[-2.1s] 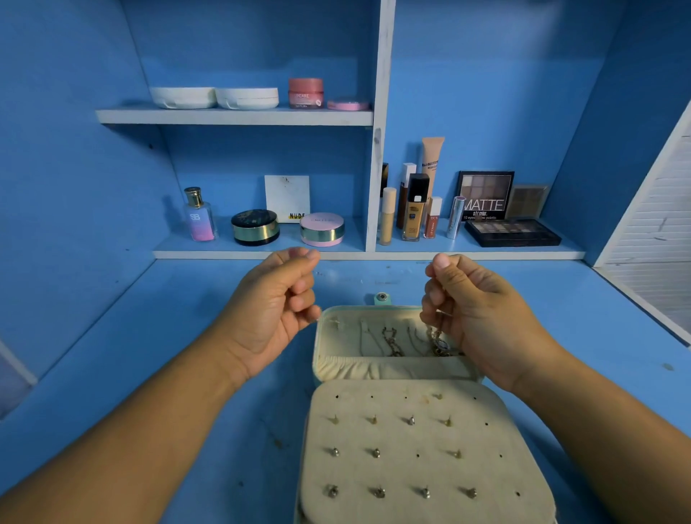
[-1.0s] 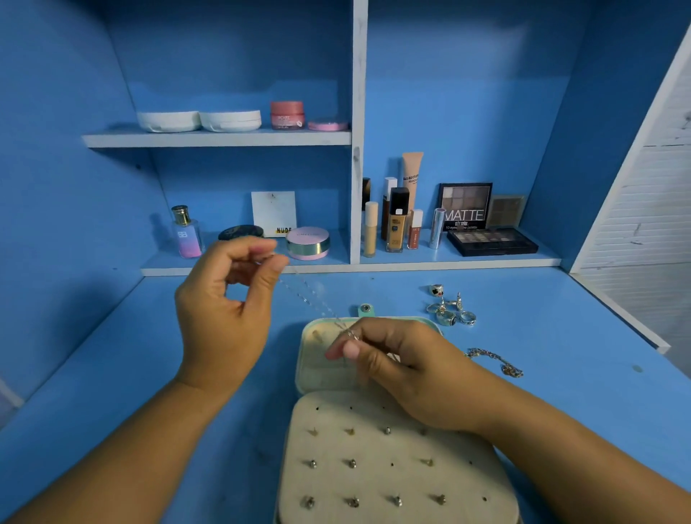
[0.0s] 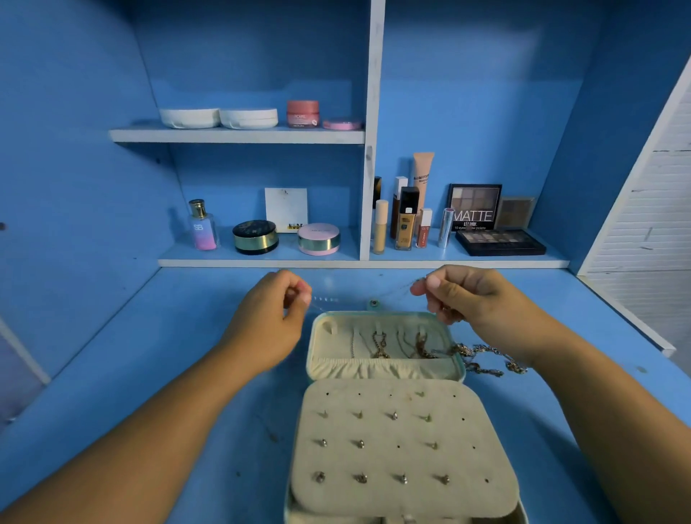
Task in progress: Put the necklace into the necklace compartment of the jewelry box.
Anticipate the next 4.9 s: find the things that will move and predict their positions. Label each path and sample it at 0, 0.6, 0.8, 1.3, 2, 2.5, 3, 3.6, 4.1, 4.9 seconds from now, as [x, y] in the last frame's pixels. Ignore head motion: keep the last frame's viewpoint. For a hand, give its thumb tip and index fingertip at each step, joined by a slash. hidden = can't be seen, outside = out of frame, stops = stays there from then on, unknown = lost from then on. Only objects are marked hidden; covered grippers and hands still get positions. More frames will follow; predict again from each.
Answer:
thin silver pendant necklace: [351, 299] [386, 313] [371, 345] [373, 348] [373, 346] [371, 345] [360, 330] [363, 301] [361, 280] [358, 300]
gold chain necklace: [486, 357] [486, 357] [486, 357] [496, 370] [507, 346] [505, 332] stops
left hand: [305, 290]/[308, 290] [370, 317]/[375, 316] [366, 315]/[371, 316] [367, 318]/[372, 318] [366, 319]/[371, 322] [360, 307]/[361, 309] [350, 290]/[350, 284] [354, 293]/[354, 295] [338, 281]/[344, 267] [338, 293]/[341, 290]
right hand: [427, 276]/[412, 297] [416, 294]/[404, 309] [459, 329]/[479, 340] [453, 343]/[467, 357] [500, 301]/[533, 316] [374, 333]/[364, 313] [364, 326]/[367, 335] [372, 297]/[360, 314] [369, 273]/[359, 266] [384, 285]/[377, 288]

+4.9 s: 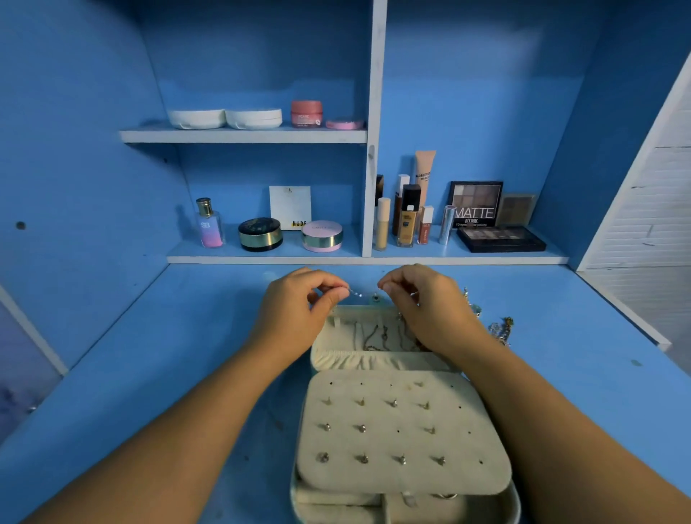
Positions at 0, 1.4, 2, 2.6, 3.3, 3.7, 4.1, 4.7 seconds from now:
thin silver pendant necklace: [362, 295] [333, 296] [334, 312] [333, 322] [329, 323] [338, 347] [337, 352] [346, 348]
left hand: [343, 288]/[345, 286] [311, 286]/[306, 295] [324, 300]/[306, 311] [324, 313]/[308, 319] [302, 301]/[304, 305] [322, 303]/[329, 301] [329, 314]/[335, 314] [333, 319]/[336, 321]
right hand: [387, 280]/[380, 283] [371, 300]/[352, 296] [360, 312]/[339, 309] [358, 323]/[336, 322] [341, 350]/[339, 339] [350, 324]/[328, 302] [335, 343]/[327, 339] [351, 322]/[356, 329]

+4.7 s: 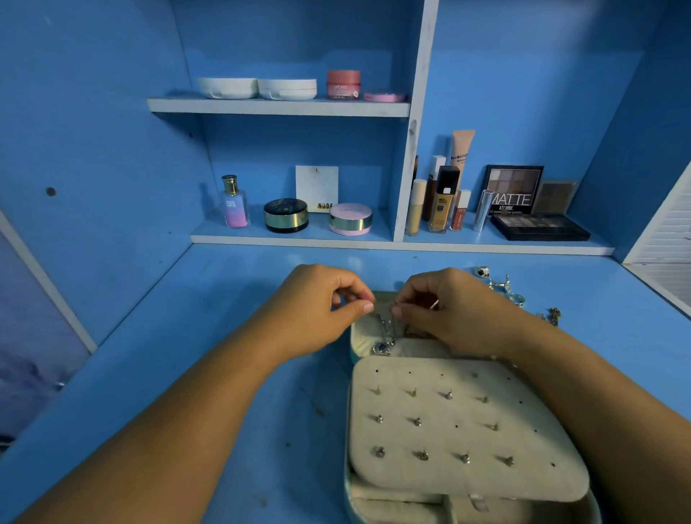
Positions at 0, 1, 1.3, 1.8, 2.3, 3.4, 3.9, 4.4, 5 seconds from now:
thin silver pendant necklace: [385, 335] [381, 335] [381, 342] [380, 338] [378, 336] [369, 325] [371, 325] [370, 322] [373, 317]
left hand: [371, 304]/[375, 305] [350, 314]/[348, 321] [361, 346]/[363, 349] [367, 324]/[370, 325] [367, 321]/[377, 315] [343, 385]/[353, 287] stops
right hand: [391, 307]/[395, 315] [390, 311]/[374, 304] [390, 324]/[378, 317] [384, 326]/[365, 296] [388, 341]/[385, 329] [380, 331]/[369, 330] [382, 326]/[367, 327] [374, 343]/[379, 342] [374, 342]/[373, 341]

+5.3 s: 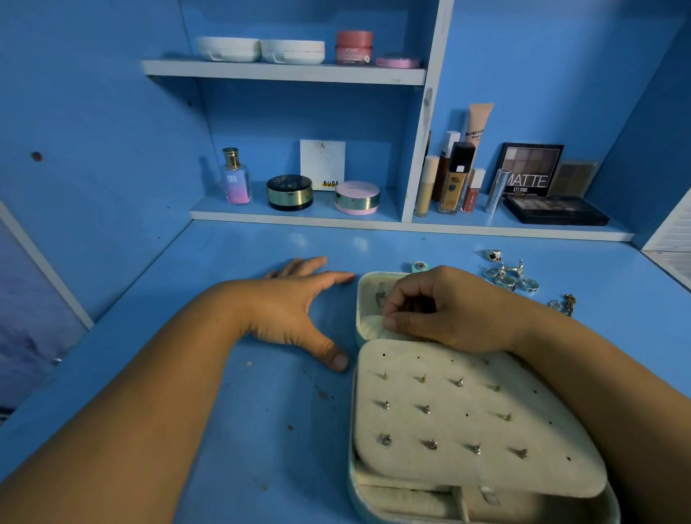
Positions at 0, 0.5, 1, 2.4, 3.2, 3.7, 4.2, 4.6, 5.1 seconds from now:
gold chain necklace: [568, 304] [568, 304] [568, 304] [568, 304] [565, 319] [559, 299] [551, 276] [457, 323] [455, 322]
left hand: [346, 369]/[360, 269] [345, 368]/[360, 270] [343, 371]/[360, 271] [382, 338]/[389, 268] [408, 323]/[396, 267] [411, 322]/[399, 269] [404, 324]/[399, 267] [402, 329]/[394, 267] [406, 330]/[397, 269]
right hand: [384, 318]/[384, 324] [387, 322]/[379, 316] [387, 318]/[382, 317] [434, 326]/[424, 318] [561, 298]/[575, 302] [555, 260]/[553, 263] [527, 237]/[525, 219] [478, 276]/[476, 258] [505, 299]/[507, 298]

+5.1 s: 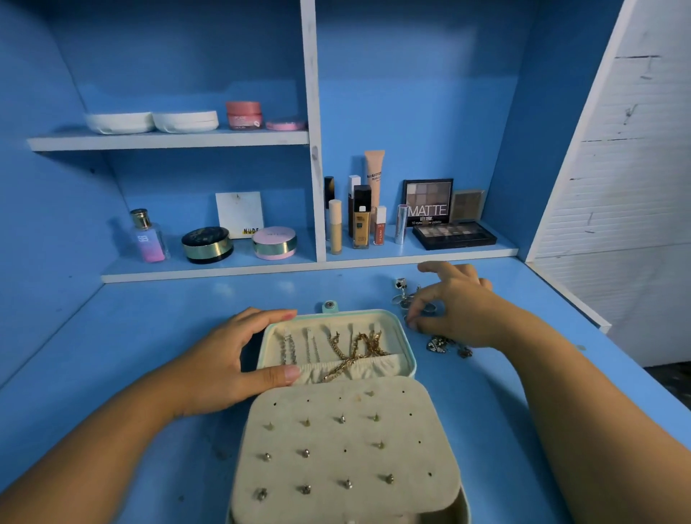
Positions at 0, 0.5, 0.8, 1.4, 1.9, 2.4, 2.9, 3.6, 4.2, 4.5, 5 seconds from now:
gold chain necklace: [352, 357] [352, 357] [339, 370] [340, 355] [333, 350] [330, 360] [329, 359] [325, 320] [313, 362] [336, 336] [355, 316]
left hand: [297, 376]/[301, 313] [298, 374]/[303, 313] [297, 375]/[302, 311] [309, 352]/[314, 320] [321, 351]/[324, 348] [311, 341]/[313, 341] [308, 317]/[306, 335] [302, 304]/[315, 301] [310, 314]/[316, 296] [314, 308]/[317, 297] [319, 278]/[327, 282]
right hand: [405, 326]/[405, 325] [418, 279]/[407, 274] [350, 363]/[335, 353] [326, 326]/[325, 322] [322, 331]/[316, 327] [324, 328]/[320, 327] [339, 323]/[335, 336] [332, 331]/[322, 316] [323, 321]/[322, 330] [350, 294]/[345, 299] [374, 292]/[357, 291]

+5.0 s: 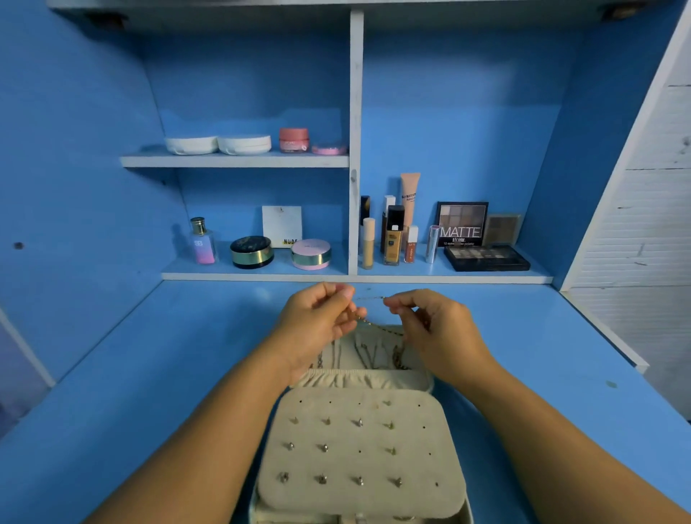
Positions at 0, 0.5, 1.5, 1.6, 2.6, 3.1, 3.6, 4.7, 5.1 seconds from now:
gold chain necklace: [380, 327] [382, 333] [380, 348] [380, 348] [379, 353] [377, 351] [374, 360] [358, 354] [360, 352]
left hand: [349, 289]/[356, 293] [361, 314]/[365, 311] [363, 330]/[377, 325] [363, 331]/[377, 326] [363, 332]/[379, 330] [368, 351]/[376, 338] [371, 352]/[373, 320] [355, 365]/[350, 371] [355, 365]/[350, 371]
right hand: [399, 307]/[383, 304] [402, 301]/[388, 304] [402, 328]/[388, 337] [401, 327]/[390, 340] [400, 327]/[381, 338] [402, 341]/[391, 347] [378, 355]/[365, 360] [375, 366]/[362, 363] [374, 373]/[372, 369]

